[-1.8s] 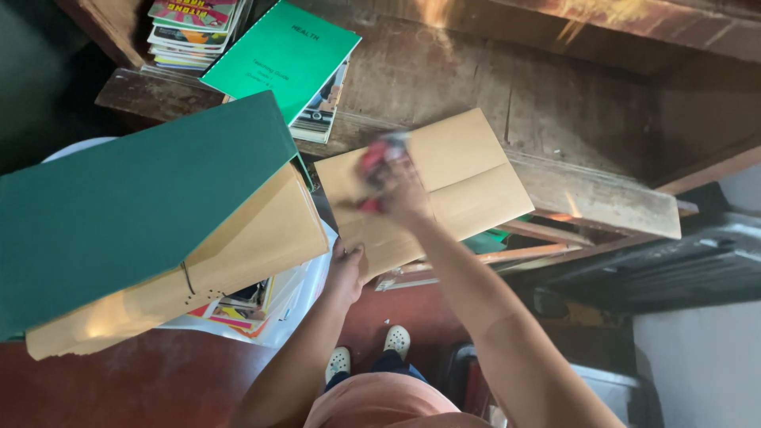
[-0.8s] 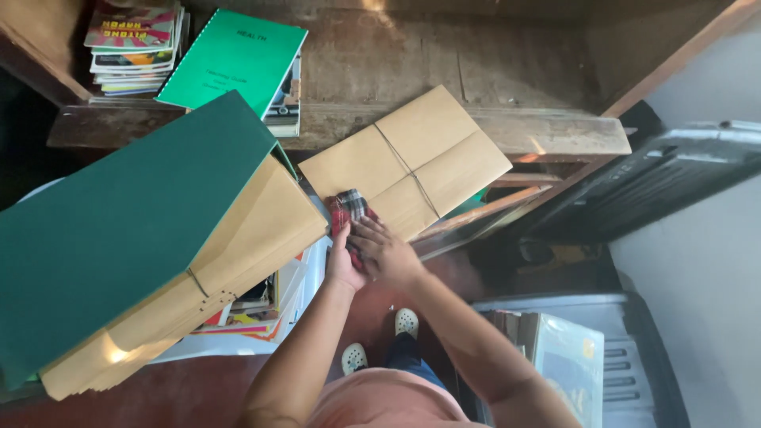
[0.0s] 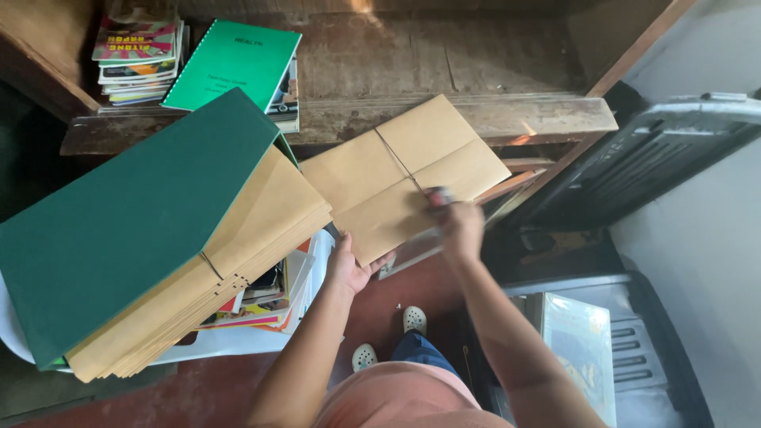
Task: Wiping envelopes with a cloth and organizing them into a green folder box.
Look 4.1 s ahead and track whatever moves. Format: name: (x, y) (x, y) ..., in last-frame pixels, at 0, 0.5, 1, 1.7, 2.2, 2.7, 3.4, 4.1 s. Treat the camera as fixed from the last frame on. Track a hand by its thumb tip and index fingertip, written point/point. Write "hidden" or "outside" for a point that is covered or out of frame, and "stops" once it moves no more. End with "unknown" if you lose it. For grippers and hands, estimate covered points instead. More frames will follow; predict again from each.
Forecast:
brown string-tied envelope: (407, 176) (415, 168) (427, 166) (423, 167) (434, 162) (427, 165) (471, 82) (446, 146)
red plaid cloth: (438, 201) (427, 170) (419, 139) (339, 150) (387, 134) (390, 186) (572, 128) (536, 168)
left hand: (343, 229)/(354, 226) (353, 222)/(356, 221) (353, 214)/(354, 212) (364, 217)/(360, 214) (375, 217)/(369, 214) (362, 214)/(361, 211) (391, 197)/(372, 185) (376, 199)/(358, 190)
right hand: (446, 216)/(439, 218) (422, 203)/(422, 177) (416, 172)/(412, 145) (353, 189)/(333, 161) (387, 141)/(393, 130) (397, 242)/(386, 199) (539, 119)/(551, 124) (518, 159)/(529, 160)

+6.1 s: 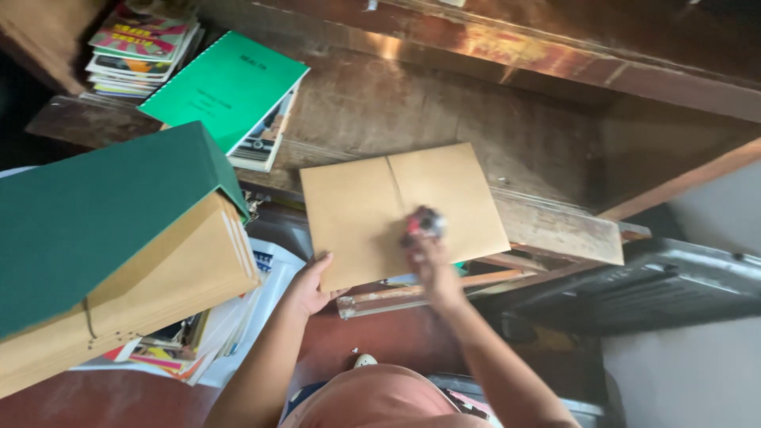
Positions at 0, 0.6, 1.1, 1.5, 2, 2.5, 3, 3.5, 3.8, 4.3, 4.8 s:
brown string-tied envelope: (402, 214) (392, 217) (392, 213) (403, 217) (397, 220) (399, 222) (395, 225) (400, 265) (379, 323) (263, 373) (135, 348)
red plaid cloth: (423, 226) (349, 161) (376, 220) (332, 247) (489, 216) (395, 177) (487, 218) (518, 282) (534, 351) (423, 381) (306, 331)
left hand: (332, 252)/(331, 249) (308, 251)/(329, 257) (298, 239)/(329, 246) (310, 243)/(329, 251) (327, 261)/(322, 256) (326, 261)/(320, 259) (322, 265)/(318, 262) (306, 301)/(305, 290) (257, 379)/(274, 358) outside/(152, 415) outside/(33, 420)
right hand: (422, 241)/(423, 231) (332, 200)/(328, 175) (370, 263)/(360, 248) (329, 288)/(319, 270) (461, 237)/(464, 216) (384, 205)/(378, 186) (456, 233)/(468, 211) (506, 287)/(510, 281) (528, 359)/(534, 350) (416, 391)/(426, 375) (301, 337)/(309, 320)

